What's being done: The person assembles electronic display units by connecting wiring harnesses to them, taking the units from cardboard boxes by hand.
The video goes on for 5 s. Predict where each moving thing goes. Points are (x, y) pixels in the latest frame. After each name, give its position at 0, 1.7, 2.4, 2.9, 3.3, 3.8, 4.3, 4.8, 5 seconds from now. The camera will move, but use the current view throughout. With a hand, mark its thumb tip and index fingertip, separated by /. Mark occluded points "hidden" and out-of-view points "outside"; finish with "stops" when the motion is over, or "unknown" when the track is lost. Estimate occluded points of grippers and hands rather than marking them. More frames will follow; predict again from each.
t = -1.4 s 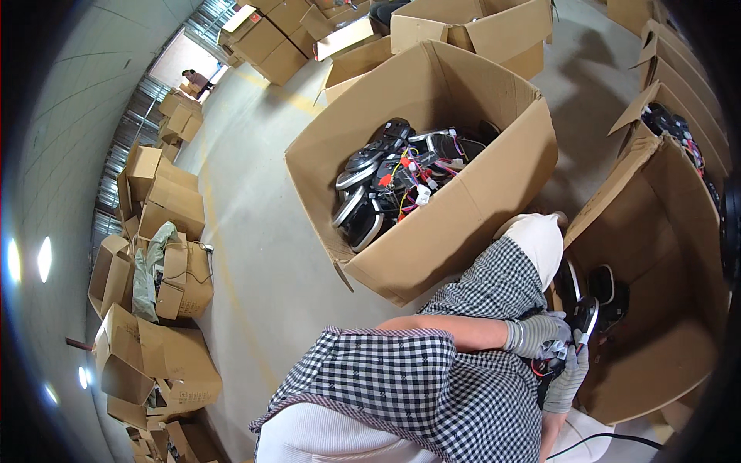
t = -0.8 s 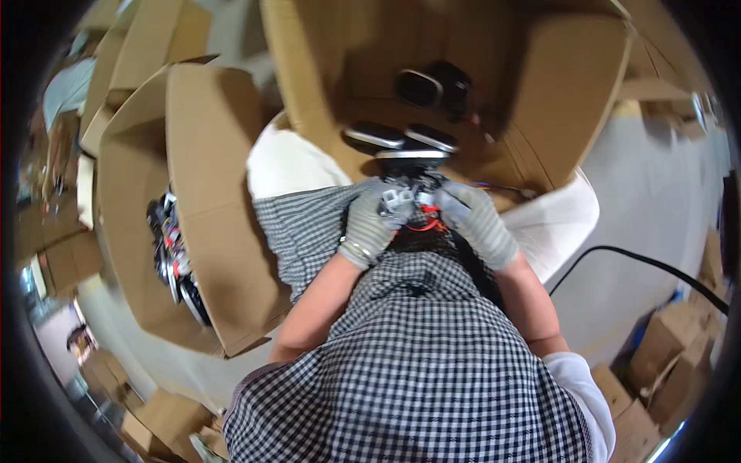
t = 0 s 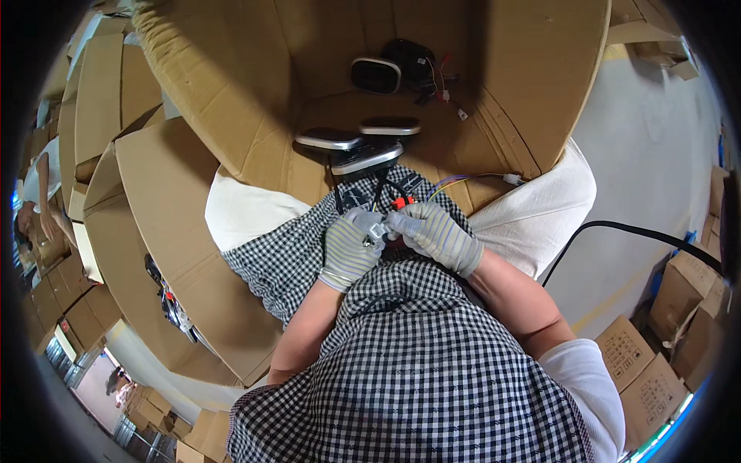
bunch of black display units: (359, 146) (365, 139) (358, 147) (346, 169) (343, 162) (338, 174) (363, 166) (346, 165) (346, 159)
black display unit with silver rim: (375, 75) (375, 75) (365, 106) (370, 115) (370, 111) (368, 130) (376, 121) (368, 131) (384, 105)
test wiring harness with white connectors: (396, 220) hidden (400, 183) (411, 191) (419, 189) (397, 217) (414, 240) (427, 250) (429, 252)
left hand: (381, 233)/(380, 218) (391, 237)/(385, 229) (371, 200)/(364, 193) (404, 195)/(401, 190) (407, 192)/(400, 189) (389, 222)/(388, 215) (401, 242)/(395, 235) (414, 253)/(410, 244) (415, 254)/(410, 245)
right hand: (395, 216)/(395, 239) (454, 67)/(446, 68) (409, 192)/(405, 195) (429, 183)/(428, 175) (427, 192)/(433, 182) (409, 225)/(412, 219) (424, 236)/(422, 230) (392, 146)/(381, 113) (378, 132)/(371, 117)

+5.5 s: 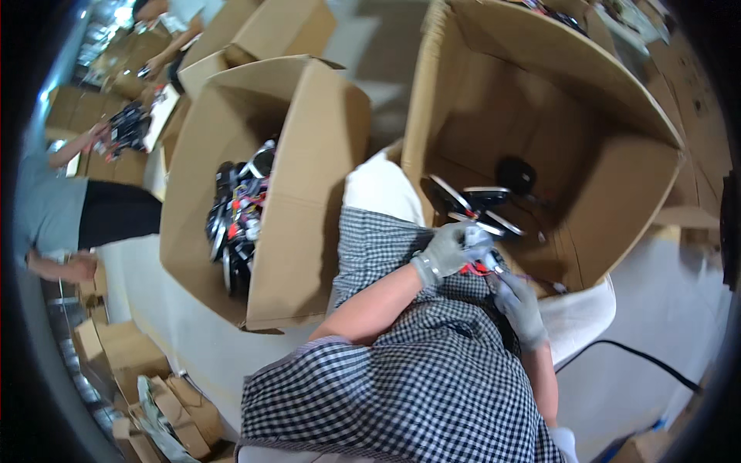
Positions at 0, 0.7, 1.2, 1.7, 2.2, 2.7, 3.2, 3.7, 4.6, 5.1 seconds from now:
bunch of black display units: (469, 208) (222, 144) (231, 209) (223, 214) stops
black display unit with silver rim: (515, 175) (515, 175) (515, 175) (515, 175) (491, 197) (490, 200) (498, 207) (465, 217) (468, 191) (402, 171)
test wiring harness with white connectors: (496, 266) (473, 286) (519, 221) (485, 230) (522, 267) (497, 274) (462, 321) (451, 326) (447, 330) (456, 323)
left hand: (489, 252)/(487, 241) (54, 210)/(53, 198) (223, 211)/(225, 213) (317, 194)/(288, 177) (491, 281)/(495, 269) (487, 280)/(487, 260) (476, 219)/(464, 207) (474, 192)/(463, 199) (468, 224)/(473, 215) (374, 166)/(407, 144)
right hand: (504, 282)/(490, 280) (489, 297)/(483, 288) (521, 228)/(523, 231) (495, 237)/(497, 240) (532, 280)/(515, 271) (505, 280)/(504, 279) (469, 332)/(467, 333) (466, 337)/(470, 337) (460, 338)/(465, 338) (467, 338)/(462, 335)

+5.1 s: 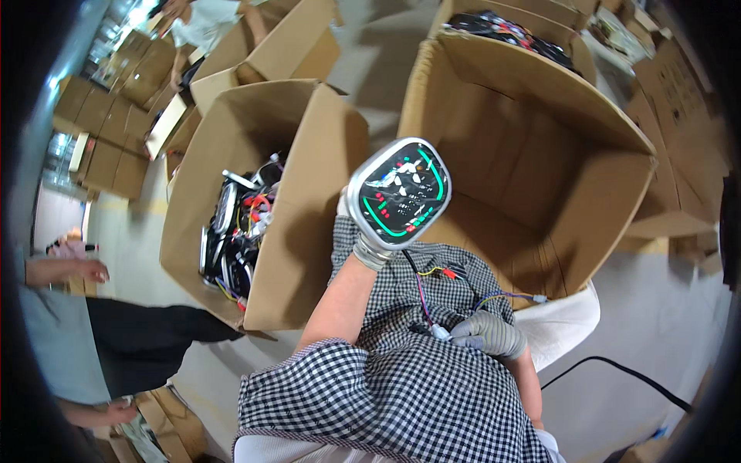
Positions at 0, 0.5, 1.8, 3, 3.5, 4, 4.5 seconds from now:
black display unit with silver rim: (399, 193) (289, 196) (250, 258) stops
test wiring harness with white connectors: (445, 335) (450, 315) (591, 255) (578, 270) (556, 116) (585, 213) (512, 233)
large open cardboard box with worn flap: (521, 168) (521, 168) (521, 168) (549, 90) outside (364, 45) (365, 55)
left hand: (375, 186)/(405, 168) (294, 217)/(312, 201) (421, 232)/(377, 183) (357, 130)/(350, 122) (267, 55)/(270, 57) (349, 70)/(348, 75) (398, 213)/(400, 208)
right hand: (456, 349)/(451, 346) (449, 321)/(459, 330) (593, 256)/(585, 253) (624, 273)/(625, 269) (636, 118)/(645, 101) (593, 216)/(600, 198) (518, 235)/(514, 221)

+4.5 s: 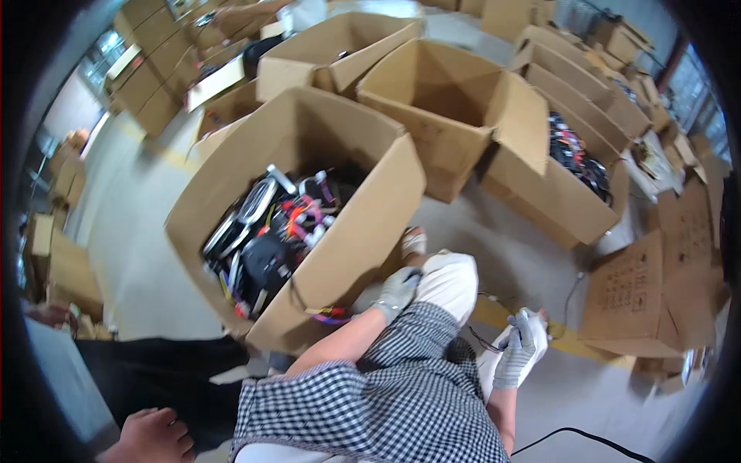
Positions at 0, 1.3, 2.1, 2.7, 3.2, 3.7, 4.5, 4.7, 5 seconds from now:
test wiring harness with white connectors: (512, 324) (468, 338) (469, 337) hidden hidden hidden hidden hidden hidden
right hand: (516, 327)/(517, 315) (467, 331)/(464, 322) (465, 332)/(462, 323) (465, 332)/(462, 324) (465, 330)/(461, 327) (463, 327)/(460, 327) (464, 331)/(458, 321) (464, 331)/(459, 321) (463, 328)/(461, 327)

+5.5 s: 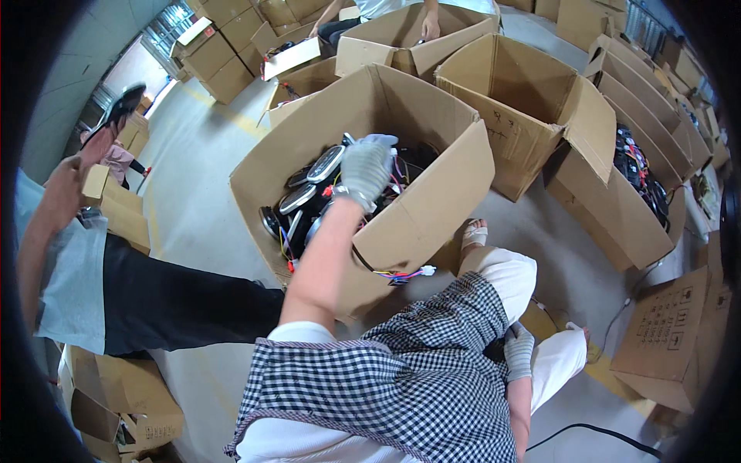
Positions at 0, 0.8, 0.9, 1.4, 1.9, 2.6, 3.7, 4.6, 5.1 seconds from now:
test wiring harness with white connectors: hidden (527, 267) (489, 265) (448, 284) (450, 281) (547, 377) (502, 419) (499, 405) (499, 402)
black display unit with silver rim: hidden (358, 183) (365, 193) (360, 201) (356, 201) (420, 201) (465, 270) hidden hidden
left hand: (392, 152)/(395, 147) (404, 211)/(413, 186) (428, 248)/(435, 218) (439, 283)/(460, 261) (451, 282)/(464, 268) (375, 222)/(374, 206) (455, 290)/(436, 243) unknown
right hand: (507, 330)/(508, 321) (535, 274)/(524, 263) (498, 270)/(488, 266) (451, 289)/(454, 293) (453, 278)/(447, 294) (544, 365)/(541, 374) (507, 424)/(501, 419) (504, 409)/(498, 406) (505, 407)/(498, 402)

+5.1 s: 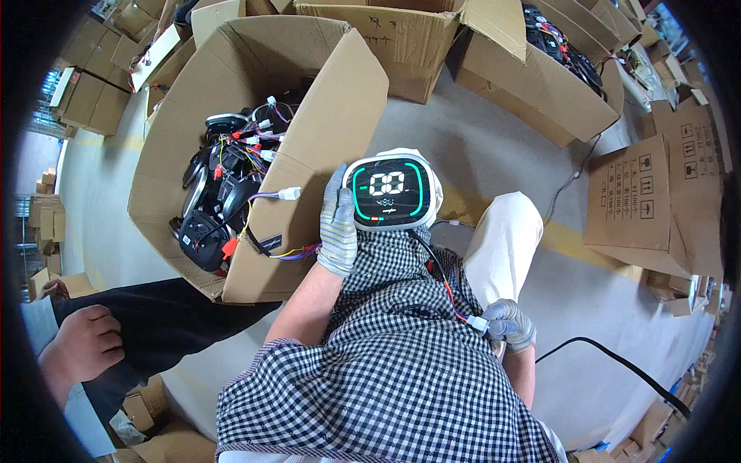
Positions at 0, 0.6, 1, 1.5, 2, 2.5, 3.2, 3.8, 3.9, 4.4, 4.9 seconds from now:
test wiring harness with white connectors: (483, 325) (483, 324) (481, 323) (482, 322) (483, 306) (518, 274) (678, 326) (592, 186) (600, 185) (647, 187) (686, 252)
large open cardboard box with worn flap: (399, 37) (399, 37) (399, 37) (399, 37) (399, 37) (399, 37) (399, 37) (399, 37) (399, 37) (399, 37) outside
black display unit with silver rim: hidden (389, 192) (389, 192) (390, 192) (306, 152) hidden hidden hidden hidden hidden hidden
red plastic stool: hidden hidden hidden hidden hidden hidden (447, 270) (436, 286) (441, 272) hidden hidden
right hand: (492, 329)/(482, 325) (494, 328)/(481, 324) (494, 327)/(481, 325) (489, 328)/(477, 327) (491, 309)/(485, 320) (528, 285)/(512, 284) (662, 341)/(671, 324) (596, 190)/(589, 189) (602, 189)/(598, 188) (655, 196)/(648, 194) (699, 241)/(702, 242)

